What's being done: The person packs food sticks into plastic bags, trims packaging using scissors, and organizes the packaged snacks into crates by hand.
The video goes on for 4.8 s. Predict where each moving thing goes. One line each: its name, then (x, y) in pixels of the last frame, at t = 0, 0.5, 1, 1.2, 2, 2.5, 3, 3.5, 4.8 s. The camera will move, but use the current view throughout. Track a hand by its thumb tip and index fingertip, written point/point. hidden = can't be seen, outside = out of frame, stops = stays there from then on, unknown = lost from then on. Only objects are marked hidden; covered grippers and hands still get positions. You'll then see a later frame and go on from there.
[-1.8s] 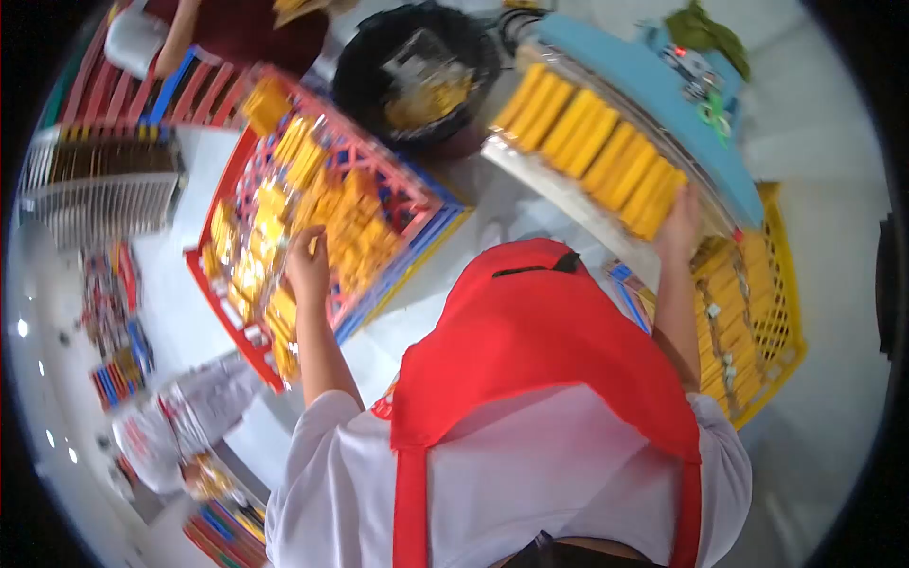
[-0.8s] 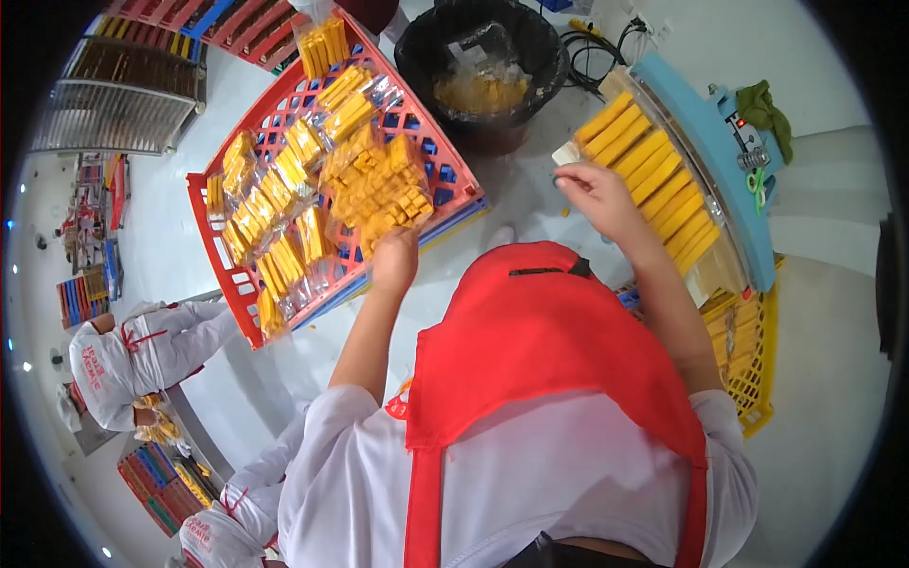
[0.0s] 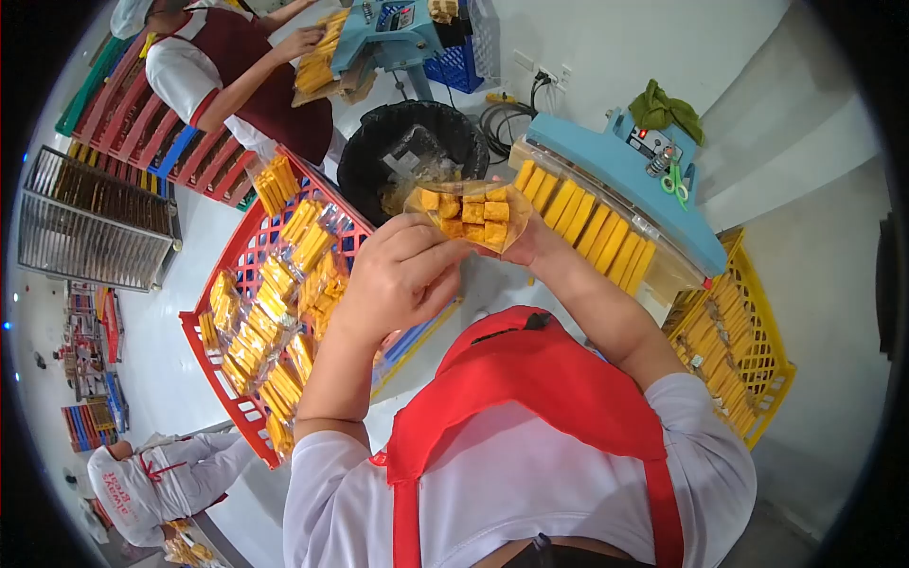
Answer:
clear bag of yellow food sticks: (467, 216) (472, 208) (412, 164) (406, 166) (497, 181) (633, 196) (739, 293) (703, 311) (701, 317)
left hand: (449, 268)/(465, 246) (449, 248)/(464, 230) (352, 168)/(372, 130) (338, 169)/(365, 121) (476, 153)/(513, 141) (626, 177)/(631, 134) (710, 313)/(741, 260) (685, 321)/(709, 295) (705, 302)/(707, 297)
right hand: (502, 176)/(456, 194) (524, 169)/(482, 184) (506, 175)/(493, 125) (507, 190)/(473, 154) (525, 118)/(503, 120) (671, 188)/(682, 125) (760, 312)/(766, 268) (701, 333)/(719, 300) (719, 323)/(715, 320)

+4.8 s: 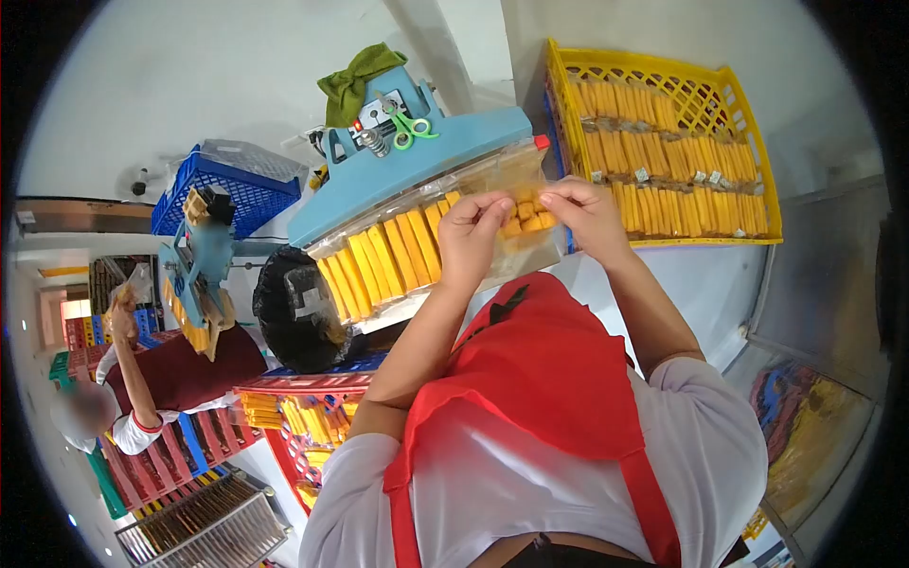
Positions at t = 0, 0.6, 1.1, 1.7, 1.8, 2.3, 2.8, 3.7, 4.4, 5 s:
clear bag of yellow food sticks: (525, 214) (529, 240) (527, 238) (551, 216) (555, 218) (534, 201) (533, 220) (540, 228) (535, 224) (547, 227)
left hand: (505, 205)/(505, 195) (498, 183)/(498, 186) (515, 200)/(489, 158) (563, 237)/(512, 152) (564, 239)/(518, 153) (544, 226)/(488, 149) (527, 227)/(518, 195) (507, 173)/(515, 163) (513, 168)/(506, 153) (527, 186)/(536, 176)
right hand: (546, 198)/(541, 198) (535, 181)/(538, 177) (542, 182)/(544, 157) (564, 165)/(557, 116) (568, 172)/(557, 141) (609, 139)/(623, 103) (555, 225)/(552, 221) (548, 170)/(548, 172) (549, 163)/(554, 142) (549, 165)/(551, 142)

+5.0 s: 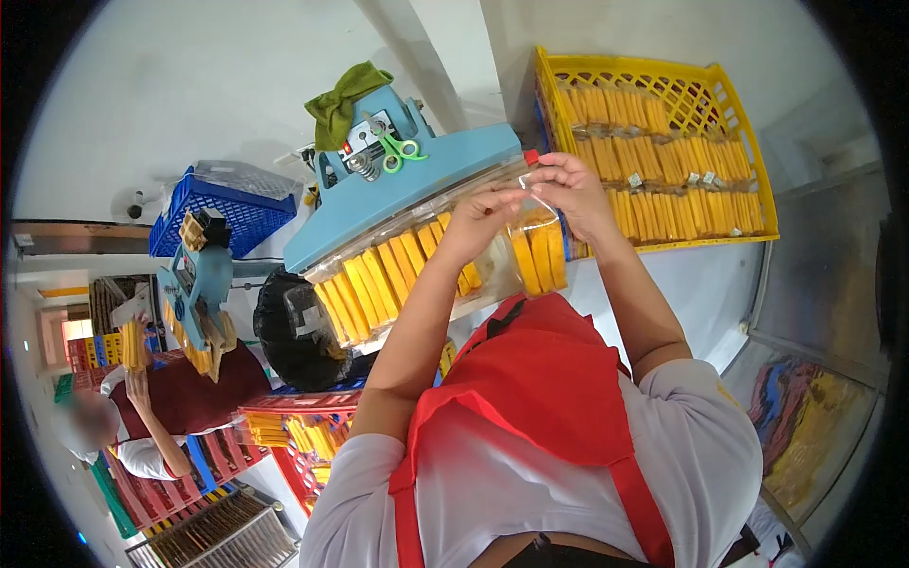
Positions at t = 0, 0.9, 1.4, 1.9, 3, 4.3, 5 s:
clear bag of yellow food sticks: (538, 248) (544, 247) (549, 242) (550, 239) (498, 224) (507, 215) (513, 218)
left hand: (517, 208)/(525, 197) (518, 205)/(525, 193) (533, 197)/(540, 185) (524, 196)/(527, 191) (450, 290)/(439, 269) (483, 315)/(473, 291) (483, 326)/(479, 295)
right hand: (538, 187)/(540, 162) (545, 186)/(540, 168) (548, 191)/(540, 193) (547, 181)/(544, 185) (493, 208)/(491, 188) (500, 205)/(502, 187) (500, 205)/(503, 192)

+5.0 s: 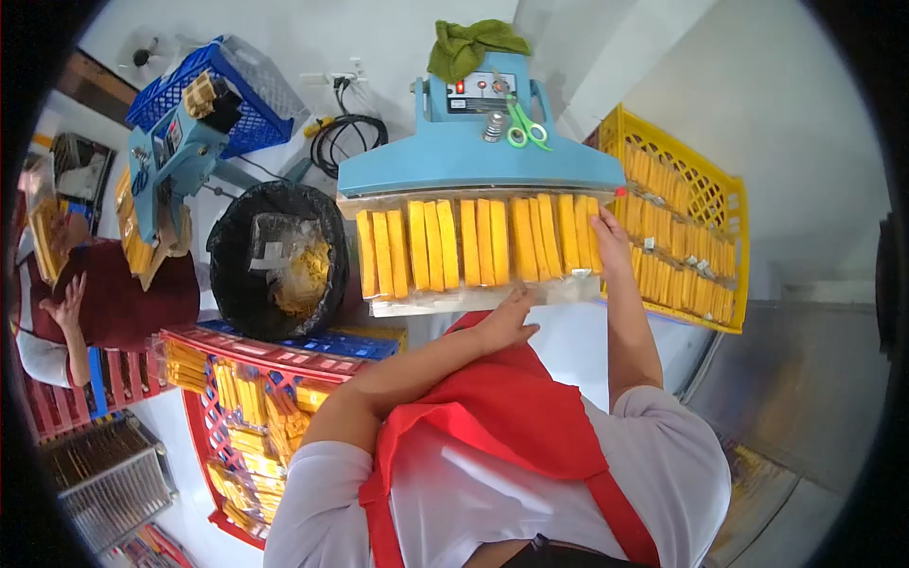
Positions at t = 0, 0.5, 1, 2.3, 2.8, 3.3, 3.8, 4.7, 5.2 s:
clear bag of yellow food sticks: (579, 233) (537, 279) stops
clear bag of yellow food sticks: (315, 396) (315, 396) (315, 396) (315, 396) (315, 396) (315, 396) (315, 396) (320, 403) (288, 440)
bunch of bagged yellow sticks: (288, 423) (288, 423) (288, 423) (288, 423) (288, 423) (288, 448) (315, 496) (308, 478) (292, 482)
left hand: (535, 324)/(538, 291) (357, 306)/(366, 297) (377, 499)/(375, 501) (324, 500)/(315, 499) (320, 468)/(304, 445) (268, 484)/(265, 476) (307, 543)/(305, 540) (294, 553)/(295, 547) (286, 464)/(285, 438)
right hand: (593, 217)/(591, 206) (493, 131)/(499, 144) (340, 380)/(317, 379) (351, 416)/(347, 413) (342, 424)/(339, 420) (347, 417)/(341, 416) (350, 418)/(338, 415) (351, 411)/(329, 405) (276, 461)/(252, 464)

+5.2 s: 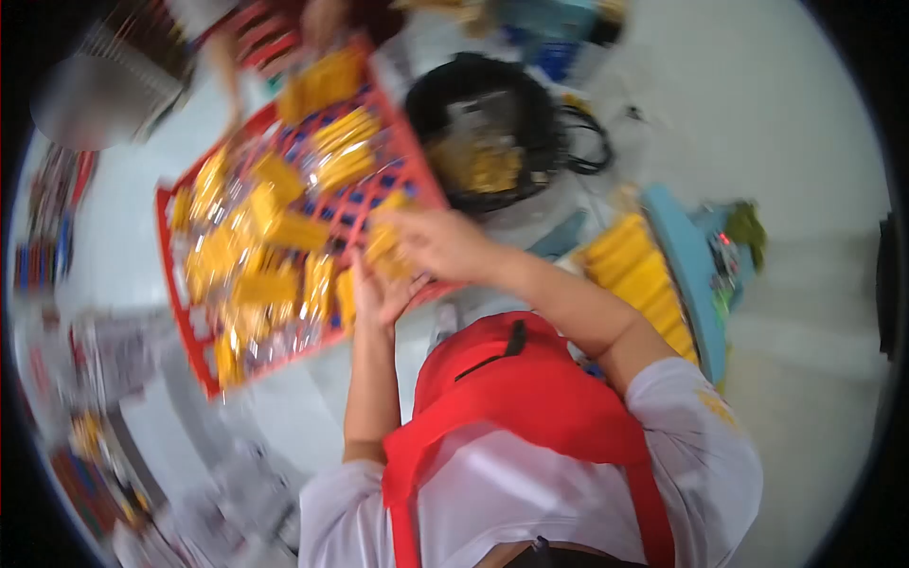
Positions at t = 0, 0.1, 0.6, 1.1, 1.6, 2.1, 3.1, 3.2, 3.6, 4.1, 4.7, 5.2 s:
clear bag of yellow food sticks: (391, 237) (407, 223) (566, 108) (569, 97) (532, 84) (535, 101) (445, 78) (442, 79) (448, 71) (420, 62) (404, 33) (511, 61)
green-handled scissors: (723, 295) (723, 295) (723, 295) (727, 294) (642, 274) (643, 258) (588, 196) (588, 194) (576, 174) (569, 169) (611, 130) (730, 298)
left hand: (359, 248)/(392, 233) (377, 233)/(409, 209) (557, 83)/(587, 77) (539, 66)/(586, 56) (504, 75)/(533, 45) (510, 97)/(536, 55) (423, 77)/(435, 45) (418, 79)/(431, 47) (422, 71)/(436, 39) (400, 58)/(411, 31) (390, 25)/(392, 4) (485, 32)/(507, 23)
right hand: (404, 244)/(379, 214) (445, 251)/(412, 218) (737, 300)/(744, 294) (724, 298)/(733, 281) (645, 312)/(644, 263) (630, 298)/(647, 240) (587, 231)/(586, 184) (589, 228)/(586, 180) (571, 213)/(572, 166) (567, 204)/(570, 161) (624, 159)/(620, 148) (719, 312)/(734, 283)

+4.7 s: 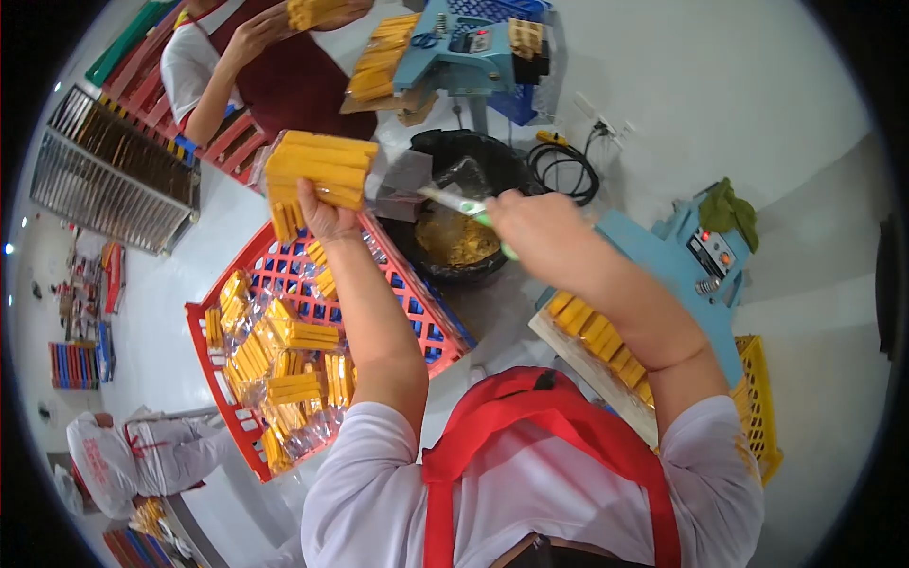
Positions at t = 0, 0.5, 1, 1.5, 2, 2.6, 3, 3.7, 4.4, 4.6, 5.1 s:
clear bag of yellow food sticks: (322, 170) (417, 162) (430, 191) (530, 234) (471, 245) (439, 258) (447, 243) (448, 316) (457, 315) (416, 342) (372, 369)
green-handled scissors: (480, 214) (704, 306) (681, 339) (680, 354) (680, 354) (680, 354) (680, 354) (680, 354) (680, 354) (680, 354) hidden
left hand: (298, 182)/(300, 155) (373, 154)/(387, 138) (413, 180)/(458, 162) (501, 232)/(544, 230) (458, 264)/(452, 220) (447, 269)/(423, 224) (446, 304)/(408, 222) (407, 310)/(468, 295) (409, 298)/(456, 281) (391, 317)/(425, 305) (354, 399)/(347, 386)
right hand: (517, 227)/(511, 218) (700, 322)/(710, 286) (676, 365)/(692, 335) (518, 281)/(554, 196) (530, 196)/(488, 196) (504, 236)/(482, 208) (499, 254)/(472, 237) (434, 232)/(417, 232) (437, 248)/(416, 260) (431, 218)/(415, 208) (369, 355)/(364, 352)

